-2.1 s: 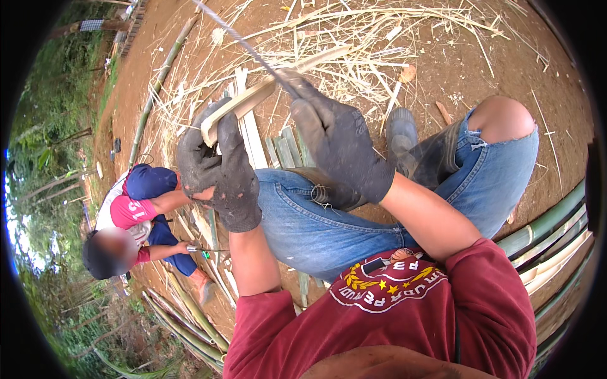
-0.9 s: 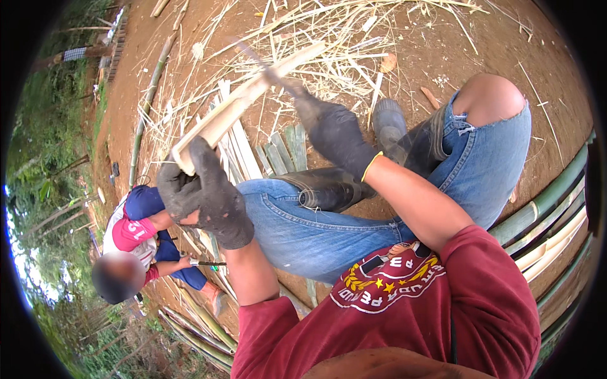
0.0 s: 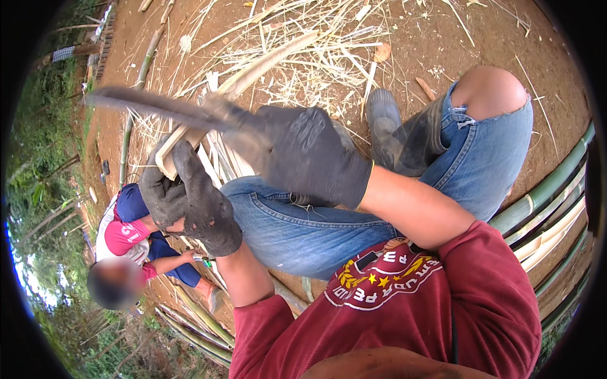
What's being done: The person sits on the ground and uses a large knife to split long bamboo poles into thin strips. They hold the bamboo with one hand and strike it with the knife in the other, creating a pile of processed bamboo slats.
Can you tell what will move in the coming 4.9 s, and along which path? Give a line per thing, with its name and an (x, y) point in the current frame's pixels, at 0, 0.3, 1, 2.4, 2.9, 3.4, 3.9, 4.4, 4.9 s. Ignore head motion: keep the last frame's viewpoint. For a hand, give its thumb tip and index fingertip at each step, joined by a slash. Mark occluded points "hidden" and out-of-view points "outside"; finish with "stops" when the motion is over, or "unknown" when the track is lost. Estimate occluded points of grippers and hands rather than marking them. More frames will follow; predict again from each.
machete with wooden handle: (213, 121) (290, 67) (282, 73) (317, 47) (311, 50) (317, 40) (327, 59) (334, 48) (324, 34)
long split bamboo slat: (220, 99) (220, 93) (224, 87) (226, 85) (226, 85) (229, 81) (226, 83) (221, 85) (220, 93)
left hand: (180, 148)/(170, 142) (174, 141)/(165, 140) (168, 154)/(158, 148) (155, 181)/(143, 163) (152, 183)/(141, 164) (153, 179)/(143, 160) (155, 179)/(141, 163) (156, 173)/(141, 158) (150, 177)/(137, 163)
right hand: (242, 145)/(224, 94) (295, 89)/(288, 67) (297, 88)/(289, 70) (318, 53)/(323, 56) (313, 56)/(319, 56) (318, 46)/(324, 50) (327, 56)/(329, 61) (315, 47)/(321, 53) (308, 32)/(309, 37)

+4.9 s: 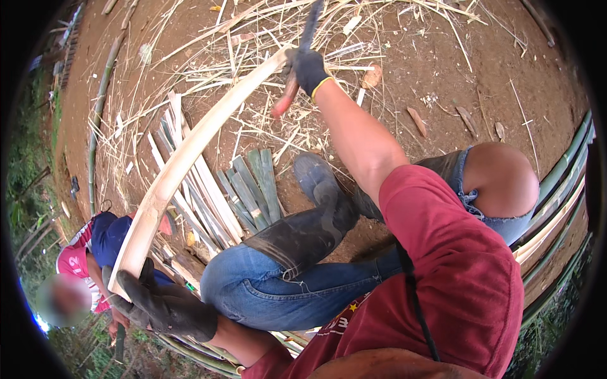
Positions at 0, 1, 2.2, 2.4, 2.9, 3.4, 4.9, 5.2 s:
machete with wooden handle: (303, 52) (205, 74) hidden hidden (526, 57) (540, 35) hidden outside
long split bamboo slat: (185, 154) (114, 236) hidden outside hidden (134, 300) (151, 192) (194, 114)
right hand: (285, 50)/(286, 55) (189, 177)/(194, 106) unknown

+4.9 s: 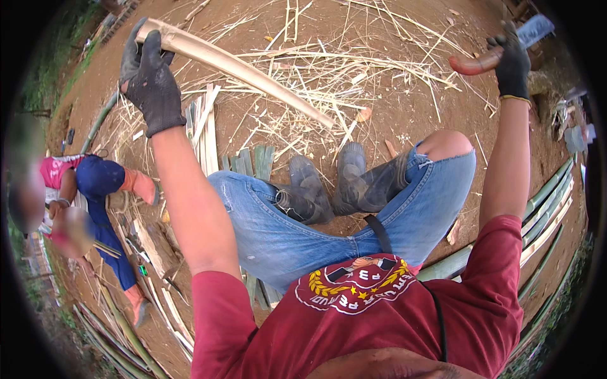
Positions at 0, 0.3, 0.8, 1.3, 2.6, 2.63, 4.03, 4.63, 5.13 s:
machete with wooden handle: (503, 47) (376, 44) (322, 107) (271, 90) (301, 54) (298, 58) (361, 30) (307, 106) (326, 103)
long split bamboo slat: (245, 73) (278, 62) (268, 71) (266, 67) (275, 58) (275, 59) (288, 65) stops
left hand: (156, 33)/(148, 25) (194, 49)/(183, 42) (187, 72)/(178, 72) (207, 69)/(189, 63) (227, 59)/(226, 52) (225, 58)/(225, 53) (241, 58)/(231, 50) (235, 59)/(227, 51) (230, 61)/(220, 55)
right hand: (498, 23)/(492, 24) (386, 24)/(370, 37) (322, 91)/(315, 107) (262, 61)/(264, 94) (266, 57)/(267, 48) (267, 58)/(272, 55) (347, 8)/(348, 19) (316, 77)/(293, 98) (329, 83)/(318, 97)

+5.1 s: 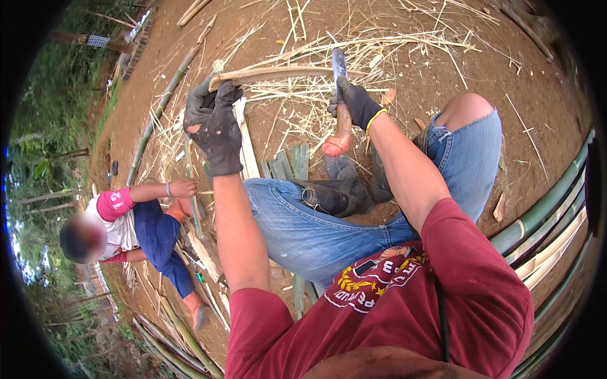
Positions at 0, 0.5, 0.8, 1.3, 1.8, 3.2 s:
machete with wooden handle: (341, 95) (301, 93) (264, 100) (334, 89) (304, 87) (349, 100)
right hand: (339, 75)/(333, 91) (291, 63)/(291, 93) (250, 63)/(256, 102) (334, 69)/(327, 86) (295, 56)/(292, 85) (352, 78)/(342, 93)

